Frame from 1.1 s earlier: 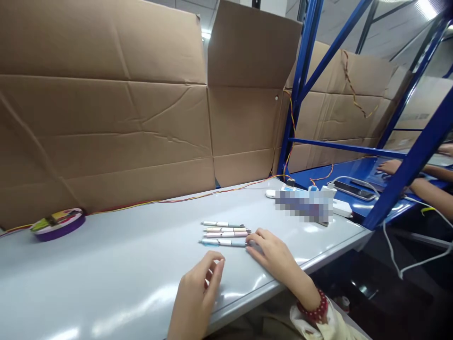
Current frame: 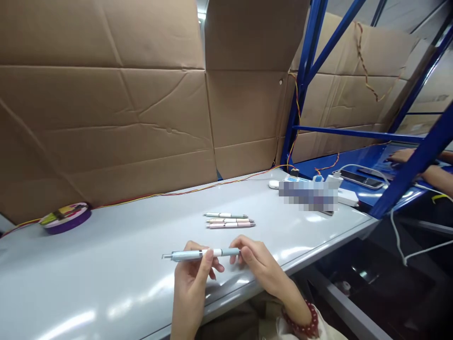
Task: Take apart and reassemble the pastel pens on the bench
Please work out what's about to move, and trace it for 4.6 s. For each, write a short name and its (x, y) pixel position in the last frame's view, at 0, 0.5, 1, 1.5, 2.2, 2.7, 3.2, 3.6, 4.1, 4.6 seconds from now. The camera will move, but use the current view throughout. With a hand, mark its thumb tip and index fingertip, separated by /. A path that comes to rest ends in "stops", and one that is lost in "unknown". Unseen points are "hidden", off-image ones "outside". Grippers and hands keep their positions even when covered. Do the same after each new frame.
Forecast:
pastel blue pen: (203, 254) (199, 263) (219, 232) (210, 263) (211, 261) (212, 260) (208, 259) (209, 259) (207, 259) (202, 255)
small grey pen tip cone: hidden hidden hidden hidden hidden (247, 240) (265, 229) stops
left hand: (211, 246)/(212, 259) (203, 250)/(202, 280) (205, 246)/(170, 228) (228, 256)/(235, 256) (224, 256)/(236, 243) (225, 258)/(240, 247) (215, 255)/(230, 242) (219, 254)/(231, 242) (217, 256)/(230, 248) (210, 257)/(226, 248)
right hand: (238, 247)/(233, 261) (245, 242)/(236, 251) (246, 237)/(245, 239) (236, 248)/(240, 256) (242, 245)/(241, 245) (246, 240)/(248, 244) (267, 231)/(265, 231) (265, 231)/(260, 221) (241, 238)/(235, 236) (255, 223)/(251, 225)

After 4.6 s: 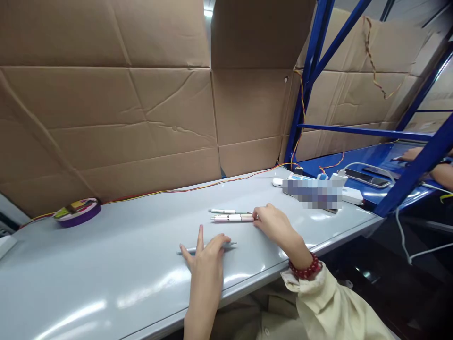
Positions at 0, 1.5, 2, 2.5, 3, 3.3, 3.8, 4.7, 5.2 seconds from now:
pastel pink pen: (234, 219) (218, 260) (219, 260) (220, 261) (221, 261) (215, 260) (218, 260) (210, 249) (212, 247)
small grey pen tip cone: hidden hidden hidden (254, 243) (258, 237) (278, 228) hidden hidden hidden
left hand: (215, 251)/(231, 242) (237, 251)/(238, 259) (237, 251)/(241, 259) (238, 253)/(248, 250) (234, 254)/(248, 248) (231, 250)/(241, 243) (236, 251)/(241, 253) (220, 249)/(229, 252) (222, 248)/(231, 250)
right hand: (258, 219)/(255, 221) (247, 242)/(249, 252) (247, 240)/(247, 249) (255, 248)/(254, 254) (262, 235)/(261, 236) (280, 229)/(276, 228) (267, 236)/(262, 230) (253, 216)/(249, 217) (242, 231)/(238, 233)

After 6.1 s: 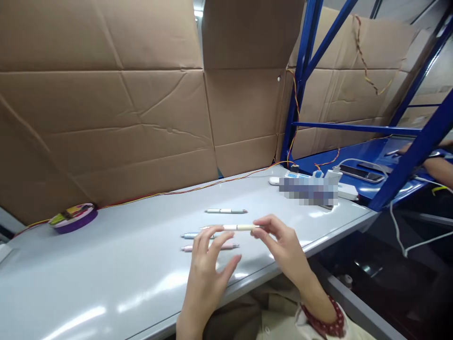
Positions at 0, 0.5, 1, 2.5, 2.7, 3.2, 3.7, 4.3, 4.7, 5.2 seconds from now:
pastel yellow pen: (229, 228) (218, 248) (215, 244) (222, 263) (222, 264) (219, 263) (219, 261) (218, 263) (205, 255) (208, 252)
small grey pen tip cone: hidden hidden hidden hidden hidden hidden hidden (251, 243) (250, 233) (250, 239)
left hand: (233, 253)/(233, 237) (228, 249)/(232, 252) (226, 246)/(228, 245) (239, 256)/(241, 253) (239, 255)/(239, 260) (235, 253)/(236, 260) (235, 253)/(237, 260) (232, 254)/(245, 247) (222, 253)/(229, 253) (225, 251)/(231, 252)
right hand: (254, 228)/(253, 228) (245, 243)/(252, 260) (244, 240)/(244, 252) (249, 242)/(252, 257) (248, 238)/(258, 260) (246, 237)/(254, 257) (246, 239)/(253, 255) (250, 242)/(252, 246) (249, 231)/(258, 246) (252, 206)/(252, 211)

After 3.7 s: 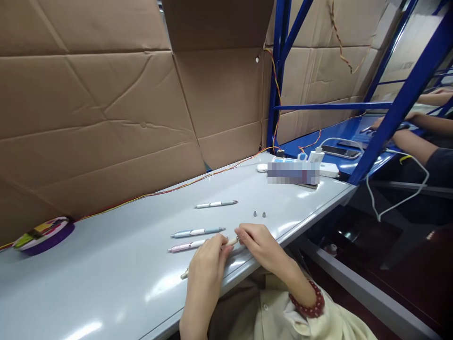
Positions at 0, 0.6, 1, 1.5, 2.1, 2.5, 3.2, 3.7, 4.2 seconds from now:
pastel yellow pen: (211, 256) (210, 258) (196, 253) (198, 250) (195, 245) stops
pastel green pen: (216, 204) (216, 204) (216, 204) (216, 204) (224, 202) (205, 259) stops
small grey pen tip cone: hidden (240, 234) (239, 223) (240, 229) (240, 229) (240, 229) hidden hidden hidden
left hand: (227, 245)/(229, 252) (223, 247)/(236, 237) (213, 248)/(221, 246) (216, 245)/(222, 245) (213, 247)/(214, 243) (226, 256)/(226, 249) (222, 250)/(228, 248) (223, 250)/(229, 248) (221, 254)/(234, 249)
right hand: (236, 230)/(244, 244) (240, 232)/(242, 236) (239, 222)/(249, 234) (240, 196)/(240, 201) (251, 186)/(252, 200) (229, 238)/(238, 255) (230, 245)/(232, 248) (233, 247)/(235, 250) (234, 242)/(239, 251)

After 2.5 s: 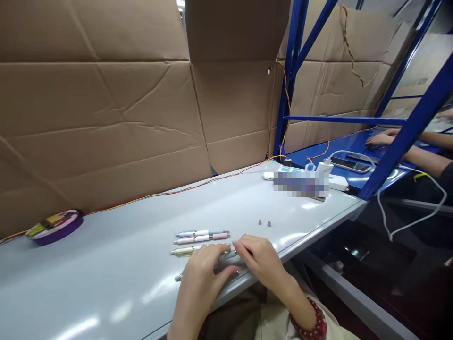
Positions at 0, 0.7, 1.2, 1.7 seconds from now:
right hand: (234, 245)/(242, 263) (234, 252)/(236, 256) (237, 254)/(239, 257) (239, 249)/(243, 259)

